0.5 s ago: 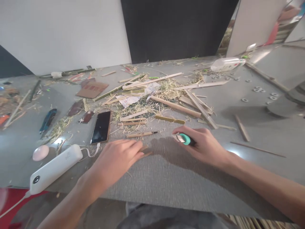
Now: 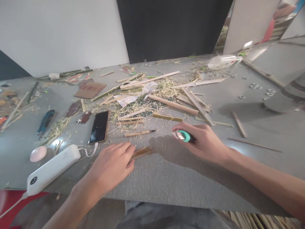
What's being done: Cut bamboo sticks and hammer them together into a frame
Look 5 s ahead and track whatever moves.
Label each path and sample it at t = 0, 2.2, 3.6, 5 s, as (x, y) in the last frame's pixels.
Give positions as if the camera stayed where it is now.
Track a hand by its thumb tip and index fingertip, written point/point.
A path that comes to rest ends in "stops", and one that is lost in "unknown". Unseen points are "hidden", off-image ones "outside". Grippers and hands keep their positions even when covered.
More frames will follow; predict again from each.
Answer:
green and black utility knife: (183, 135) (190, 130) (211, 119) (204, 118)
short flat bamboo piece: (141, 153) (116, 96) (157, 113) (128, 90)
left hand: (130, 158)/(131, 155) (121, 98)/(119, 94) (168, 120)/(163, 124) (125, 96)/(122, 100)
right hand: (181, 138)/(174, 134) (182, 131)/(179, 130) (189, 122)/(189, 118) (189, 114)/(191, 118)

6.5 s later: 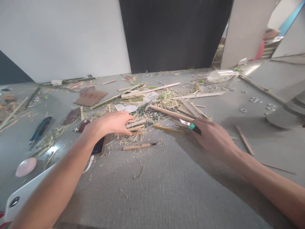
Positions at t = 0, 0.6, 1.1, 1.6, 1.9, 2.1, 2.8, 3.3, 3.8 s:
green and black utility knife: (194, 128) (196, 129) (195, 129) (195, 129) (195, 129) (195, 130) (195, 132) (197, 132) (200, 122)
pale flat bamboo strip: (134, 123) (135, 120) (134, 113) (134, 126) (134, 126) (138, 127) (153, 141) (169, 160) (169, 160)
short tan bamboo stick: (135, 133) (136, 124) (133, 141) stops
narrow pale bamboo stick: (136, 128) (135, 122) (134, 116) (139, 130) stops
right hand: (194, 130)/(190, 128) (195, 130)/(190, 128) (195, 130)/(191, 128) (194, 131)/(190, 129) (194, 131)/(188, 127) (194, 131)/(189, 129) (195, 132)/(190, 130) (195, 132)/(191, 130) (190, 123)/(199, 130)

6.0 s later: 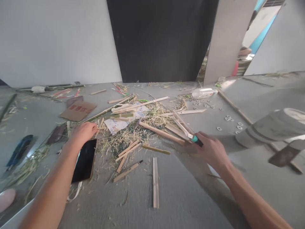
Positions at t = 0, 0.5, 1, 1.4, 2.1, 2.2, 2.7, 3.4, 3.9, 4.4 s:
green and black utility knife: (197, 141) (189, 147) (181, 158) (172, 169) (172, 152) (172, 151) (182, 157) stops
wooden-handled carving tool: (127, 171) (127, 171) (127, 171) (127, 171) (127, 171) (127, 171) (114, 179) (172, 131) (177, 164) (180, 169)
yellow-green flat bamboo strip: (156, 149) (156, 149) (157, 148) (143, 165) (128, 156) (129, 157) (133, 169) (145, 165) (146, 163) (140, 158)
bunch of thin bamboo sticks: (100, 127) (96, 128) (86, 136) stops
left hand: (100, 129)/(98, 125) (96, 131)/(94, 126) (130, 153)/(131, 143) (145, 168)/(146, 170) (129, 152)/(131, 162) (129, 151)/(131, 160) (137, 178)/(142, 180) (147, 172)/(153, 172) (135, 156)/(137, 157) (134, 162)/(129, 153)
right hand: (193, 141)/(193, 142) (188, 149)/(187, 150) (170, 160)/(171, 162) (162, 177)/(158, 173) (172, 153)/(168, 144) (174, 153)/(169, 144) (135, 173)/(132, 171) (164, 143)/(167, 146) (161, 162)/(163, 169) (161, 162)/(165, 162)

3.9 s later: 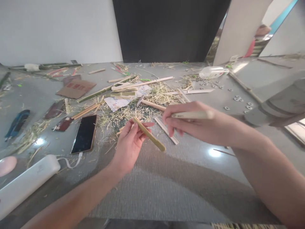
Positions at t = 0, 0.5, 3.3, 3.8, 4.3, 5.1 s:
wooden-handled carving tool: (191, 115) (194, 121) hidden hidden (240, 96) (176, 133)
yellow-green flat bamboo strip: (149, 134) (143, 124) (153, 122) (154, 121) (154, 121) (146, 132)
left hand: (138, 123)/(140, 124) (137, 125)/(131, 117) (148, 129)/(152, 138) (148, 129)/(152, 138) (143, 127)/(146, 123) (142, 131)/(147, 130)
right hand: (168, 123)/(170, 130) (168, 123)/(173, 123) unknown

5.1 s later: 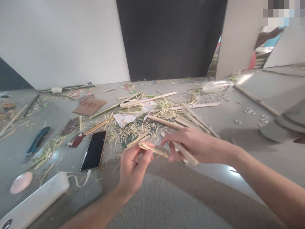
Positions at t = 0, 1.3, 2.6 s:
wooden-handled carving tool: (184, 152) (196, 147) (176, 147)
left hand: (150, 150)/(154, 149) (147, 150)/(153, 146) (157, 152)/(160, 153)
right hand: (169, 156)/(167, 151) (191, 147)/(173, 152) (184, 146)/(182, 151)

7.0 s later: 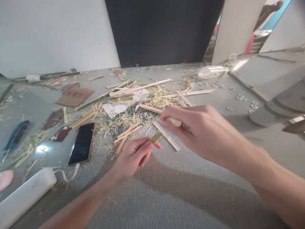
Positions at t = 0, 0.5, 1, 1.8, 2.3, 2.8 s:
wooden-handled carving tool: (174, 122) (184, 127) (187, 125) (198, 117) (197, 93) (192, 137)
yellow-green flat bamboo strip: (155, 138) (151, 137) (145, 150) (154, 151) (153, 145) (152, 151)
left hand: (151, 141)/(159, 149) (144, 140)/(141, 142) (146, 150)/(145, 152) (159, 155)/(153, 159) (157, 149)/(158, 152) (150, 153)/(152, 157)
right hand: (166, 125)/(168, 128) (172, 132)/(178, 137) (173, 137)/(175, 140) (183, 122)/(186, 138) (180, 102)/(181, 113) (194, 117)/(198, 137)

